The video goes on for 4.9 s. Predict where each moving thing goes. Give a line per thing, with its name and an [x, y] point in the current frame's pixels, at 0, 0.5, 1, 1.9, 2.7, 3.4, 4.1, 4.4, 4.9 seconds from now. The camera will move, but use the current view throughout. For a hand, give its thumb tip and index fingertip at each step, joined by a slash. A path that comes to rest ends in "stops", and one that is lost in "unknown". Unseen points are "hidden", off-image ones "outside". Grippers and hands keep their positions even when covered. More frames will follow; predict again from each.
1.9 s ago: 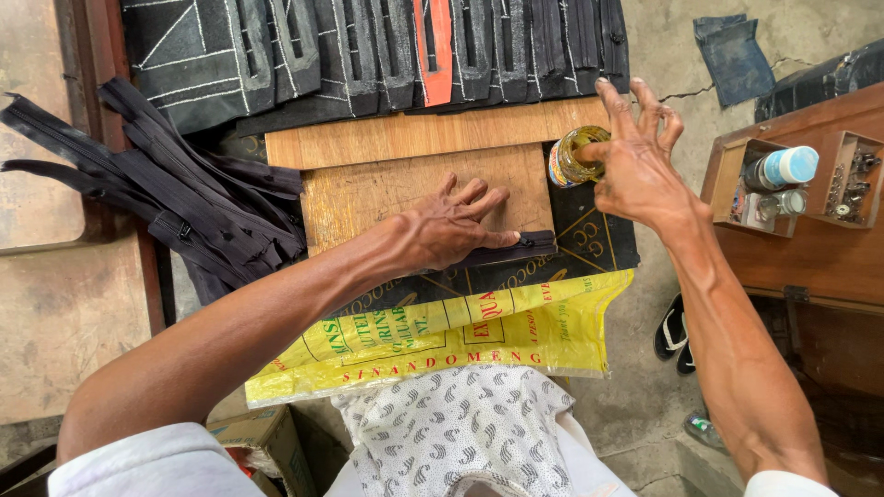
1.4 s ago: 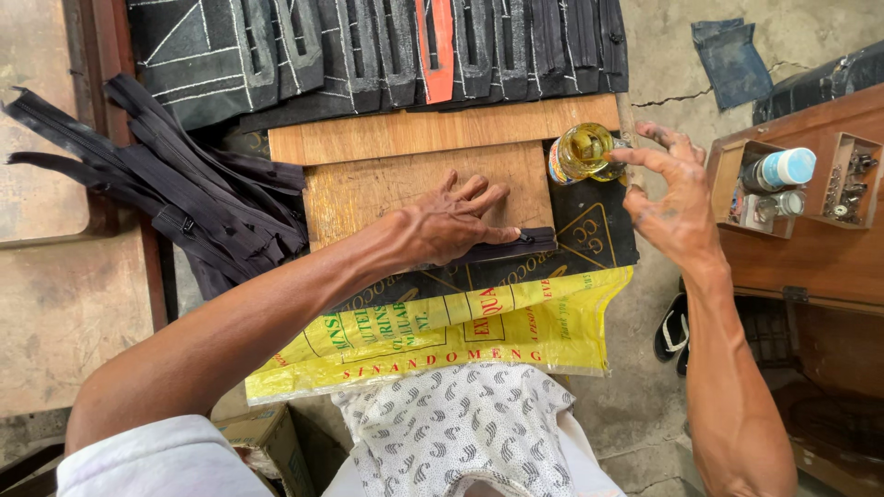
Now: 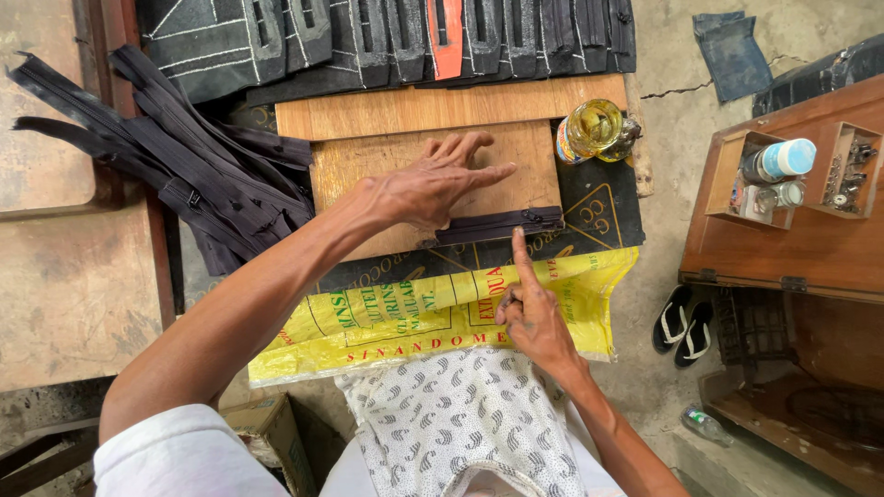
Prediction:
left hand: [435, 213]/[516, 168] [427, 224]/[475, 150] [429, 224]/[475, 150] [427, 220]/[473, 156] stops
right hand: [517, 313]/[523, 229] [478, 318]/[462, 237] [474, 321]/[451, 241] [475, 304]/[443, 234] [638, 163]/[609, 141] [578, 236]/[559, 211] [588, 254]/[568, 213] [586, 256]/[561, 215] [589, 257]/[567, 220]

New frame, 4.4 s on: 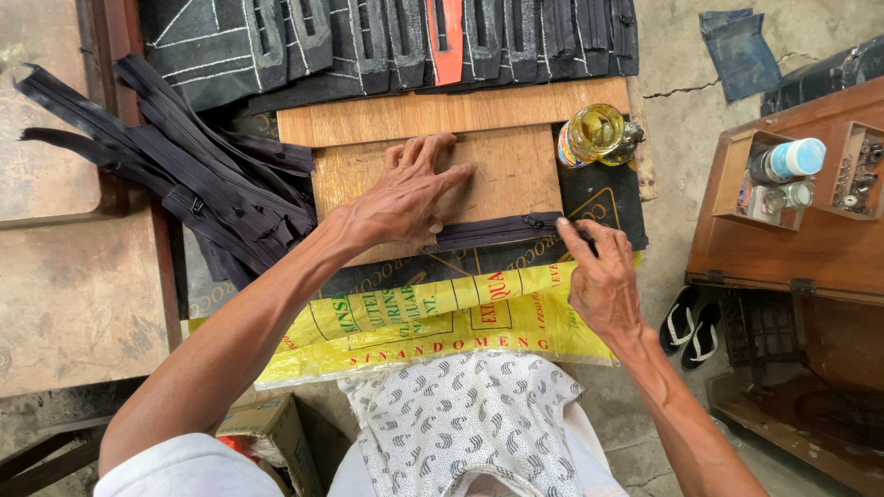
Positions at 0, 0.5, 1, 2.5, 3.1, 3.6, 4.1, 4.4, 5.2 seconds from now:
left hand: [428, 231]/[470, 167] [429, 233]/[471, 166] [430, 234]/[470, 165] [428, 235]/[468, 166] [425, 233]/[469, 164] [425, 234]/[470, 164] [426, 228]/[472, 164] [429, 237]/[460, 188] [428, 241]/[431, 233]
right hand: [588, 263]/[564, 222] [592, 264]/[570, 227] [555, 279]/[530, 237] [521, 302]/[552, 233] [502, 314]/[529, 237] [471, 324]/[479, 242] [473, 313]/[448, 242] [462, 318]/[447, 246] [564, 240]/[548, 188]

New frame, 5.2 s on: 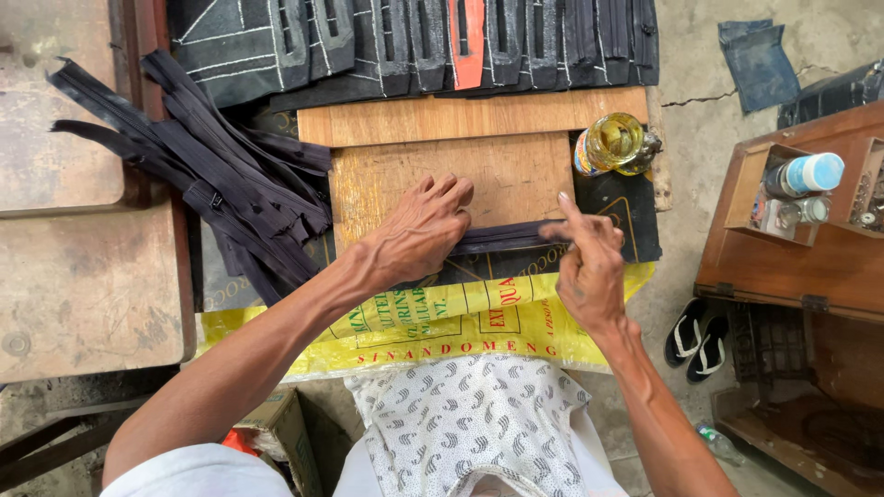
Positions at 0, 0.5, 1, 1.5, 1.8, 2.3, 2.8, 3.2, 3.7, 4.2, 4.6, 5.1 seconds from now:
black zipper: [501, 236] [514, 236] [490, 219] [503, 225] [505, 226] [506, 231] stops
left hand: [443, 241]/[446, 232] [483, 246]/[494, 212] [443, 186]/[452, 157] [446, 244]/[448, 234] [451, 246]/[449, 237] [440, 251]/[485, 234] [444, 254]/[487, 248] [447, 265]/[484, 253] [456, 264]/[488, 245] [452, 251]/[488, 229] [458, 265]/[499, 247] [457, 272]/[497, 252]
right hand: [579, 245]/[565, 192] [522, 240]/[517, 153] [515, 211]/[571, 147] [529, 221]/[576, 166] [533, 222]/[577, 168] [564, 225]/[607, 180] [564, 225]/[607, 180] [567, 232]/[609, 185] stops

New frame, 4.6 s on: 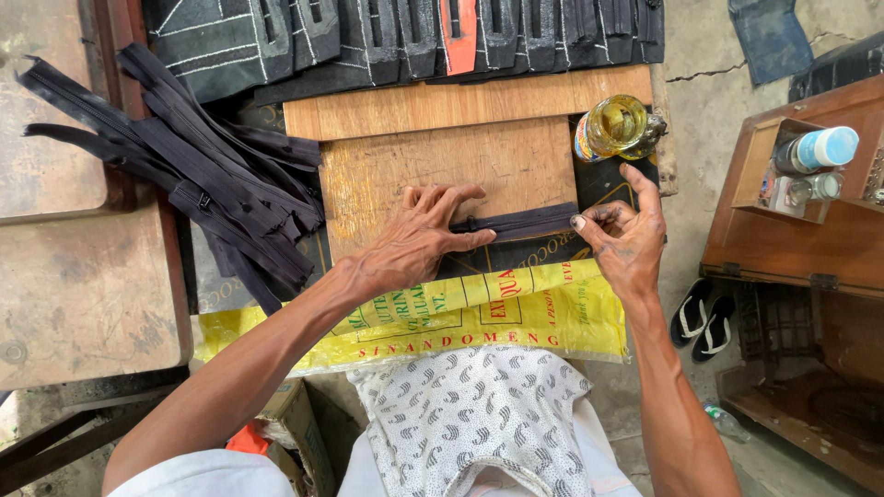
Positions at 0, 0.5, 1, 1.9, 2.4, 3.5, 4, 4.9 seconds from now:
right hand: [576, 220]/[623, 167] [576, 223]/[621, 170] [575, 224]/[615, 175] [521, 236]/[607, 195] [630, 235]/[674, 196] [665, 163]/[633, 133] [677, 156]/[651, 122] [713, 218]/[722, 209]

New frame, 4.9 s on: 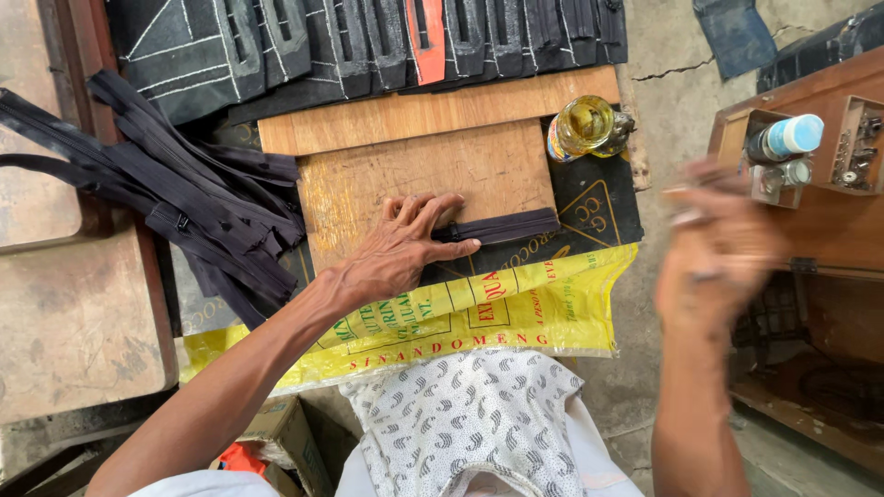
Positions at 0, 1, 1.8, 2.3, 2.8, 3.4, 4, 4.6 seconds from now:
left hand: [425, 258]/[479, 247] [436, 251]/[464, 204] [423, 237]/[446, 186] [422, 236]/[448, 183] [420, 237]/[446, 182] [419, 238]/[441, 180] stops
right hand: [680, 211]/[687, 202] [531, 305]/[518, 233] [497, 305]/[466, 249] [656, 140]/[618, 140] [661, 151]/[629, 156] [456, 328]/[467, 249] [460, 321]/[444, 246] [453, 321]/[443, 249]

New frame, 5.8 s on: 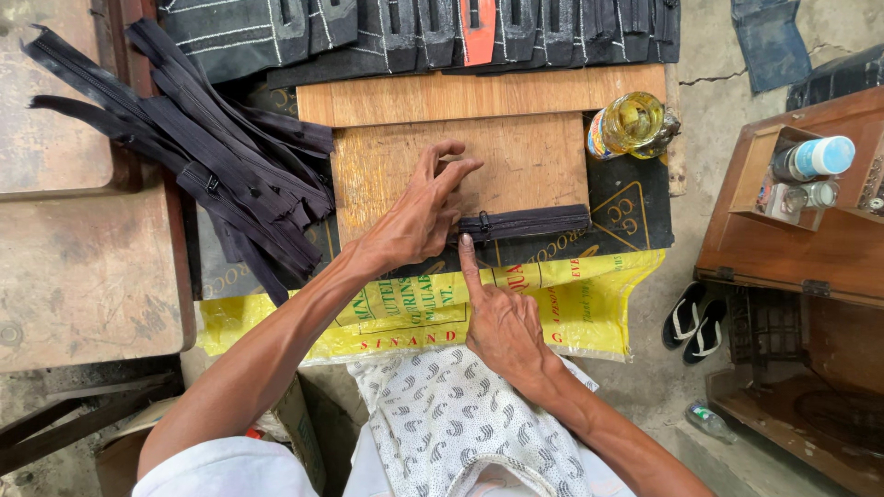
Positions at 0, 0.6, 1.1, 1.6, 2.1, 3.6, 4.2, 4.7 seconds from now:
right hand: [476, 321]/[473, 238] [656, 150]/[647, 147] [612, 218]/[598, 205] [594, 247]/[581, 215] [603, 260]/[588, 221] [617, 249]/[624, 210] [537, 308]/[550, 226] [503, 311]/[493, 233]

